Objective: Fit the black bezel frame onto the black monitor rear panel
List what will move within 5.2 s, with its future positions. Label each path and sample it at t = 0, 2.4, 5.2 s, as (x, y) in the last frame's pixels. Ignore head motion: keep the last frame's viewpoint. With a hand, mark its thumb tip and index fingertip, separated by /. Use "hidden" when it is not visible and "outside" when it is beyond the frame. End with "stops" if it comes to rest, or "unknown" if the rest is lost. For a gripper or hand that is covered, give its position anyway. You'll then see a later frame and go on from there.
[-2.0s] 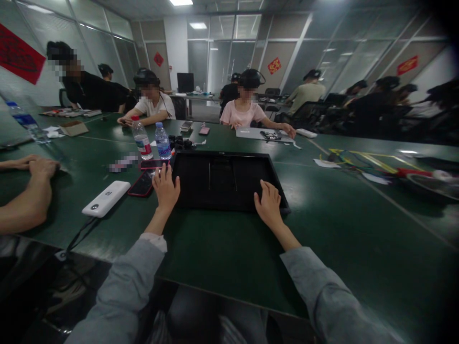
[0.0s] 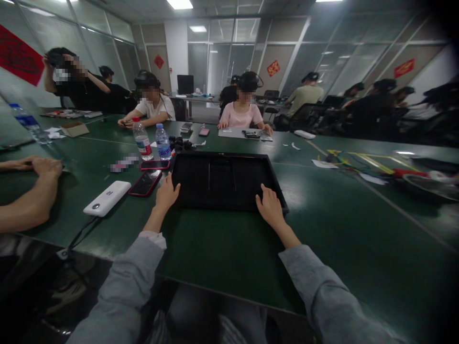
black bezel frame: (224, 182) (222, 188) (250, 166)
black monitor rear panel: (224, 183) (222, 189) (380, 210)
right hand: (258, 196)/(262, 185) (280, 202)/(280, 197) (313, 190)/(338, 179)

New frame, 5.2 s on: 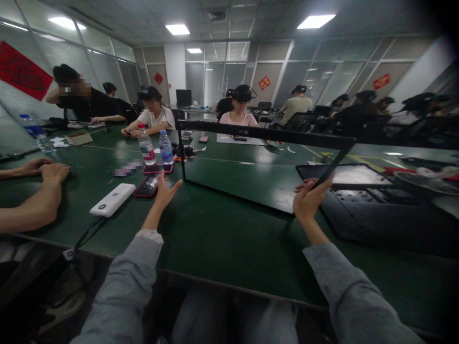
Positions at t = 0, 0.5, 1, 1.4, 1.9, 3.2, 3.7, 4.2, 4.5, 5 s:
black bezel frame: (251, 164) (233, 163) (225, 181) stops
left hand: (181, 181)/(165, 169) (179, 179)/(177, 178) (178, 184)/(178, 181) (176, 188)/(175, 185) (177, 188)/(175, 185) (175, 185)/(174, 181) (176, 186)/(176, 182) stops
right hand: (312, 183)/(333, 171) (280, 191)/(283, 186) (276, 196)/(276, 195) (277, 196)/(275, 195) (277, 197)/(276, 194) (279, 194)/(278, 188) stops

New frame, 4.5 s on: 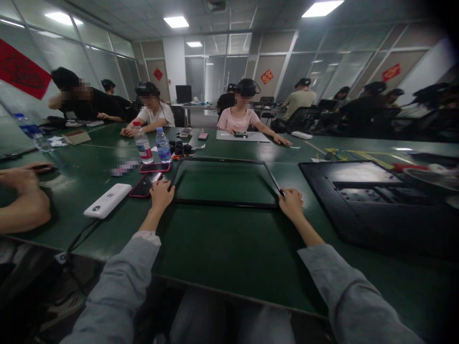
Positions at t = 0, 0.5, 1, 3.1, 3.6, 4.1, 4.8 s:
black bezel frame: (224, 183) (225, 183) (225, 185) (232, 156) (236, 161) (247, 170) (230, 175)
black monitor rear panel: (382, 199) (382, 199) (382, 199) hidden (227, 178) stops
left hand: (173, 187)/(174, 185) (174, 187)/(174, 185) (175, 189)/(174, 187) (187, 185)/(181, 186) (189, 189)/(182, 187) (205, 193)/(201, 187) (197, 196)/(187, 196)

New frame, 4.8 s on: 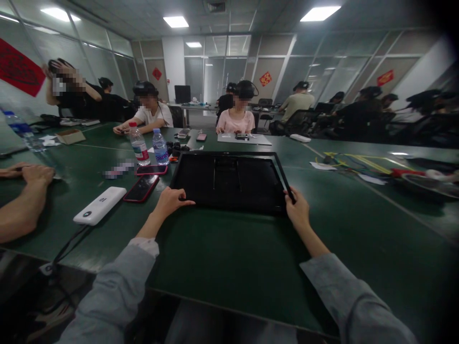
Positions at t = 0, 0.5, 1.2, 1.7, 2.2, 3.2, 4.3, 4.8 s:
black bezel frame: (229, 180) (228, 183) (228, 182) (228, 182) (225, 183) stops
left hand: (194, 201)/(184, 201) (175, 186)/(173, 185) (174, 185)/(172, 181) (174, 187)/(172, 182) (172, 184)/(168, 182) (169, 185)/(165, 184) (170, 185)/(165, 184) (170, 184)/(166, 178)

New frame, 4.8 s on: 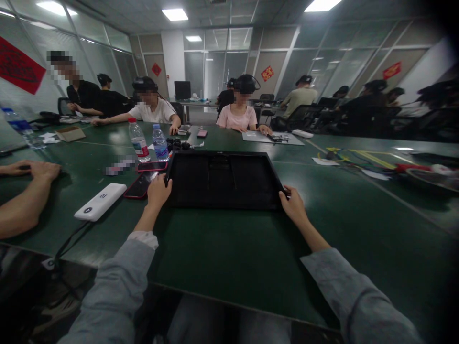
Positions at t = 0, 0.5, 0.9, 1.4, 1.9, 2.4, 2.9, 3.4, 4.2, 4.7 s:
left hand: (170, 180)/(166, 174) (190, 187)/(187, 175) (192, 190)/(188, 179) (191, 189)/(188, 177) (190, 188)/(189, 176) (189, 189)/(191, 181) (189, 188)/(191, 182) (177, 180)/(180, 175) (173, 180)/(169, 172) (173, 181)/(167, 172)
right hand: (280, 192)/(282, 186) (268, 193)/(272, 178) (265, 196)/(267, 178) (264, 196)/(260, 188) stops

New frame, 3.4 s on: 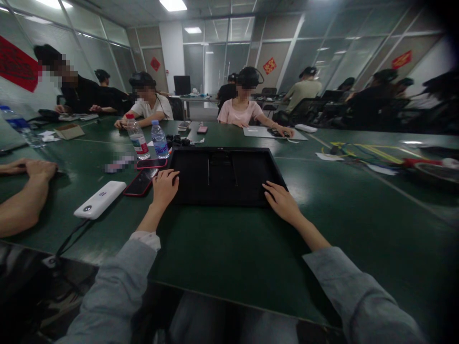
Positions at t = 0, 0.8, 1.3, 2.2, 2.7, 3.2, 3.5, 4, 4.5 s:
left hand: (177, 178)/(180, 173) (173, 178)/(169, 169) stops

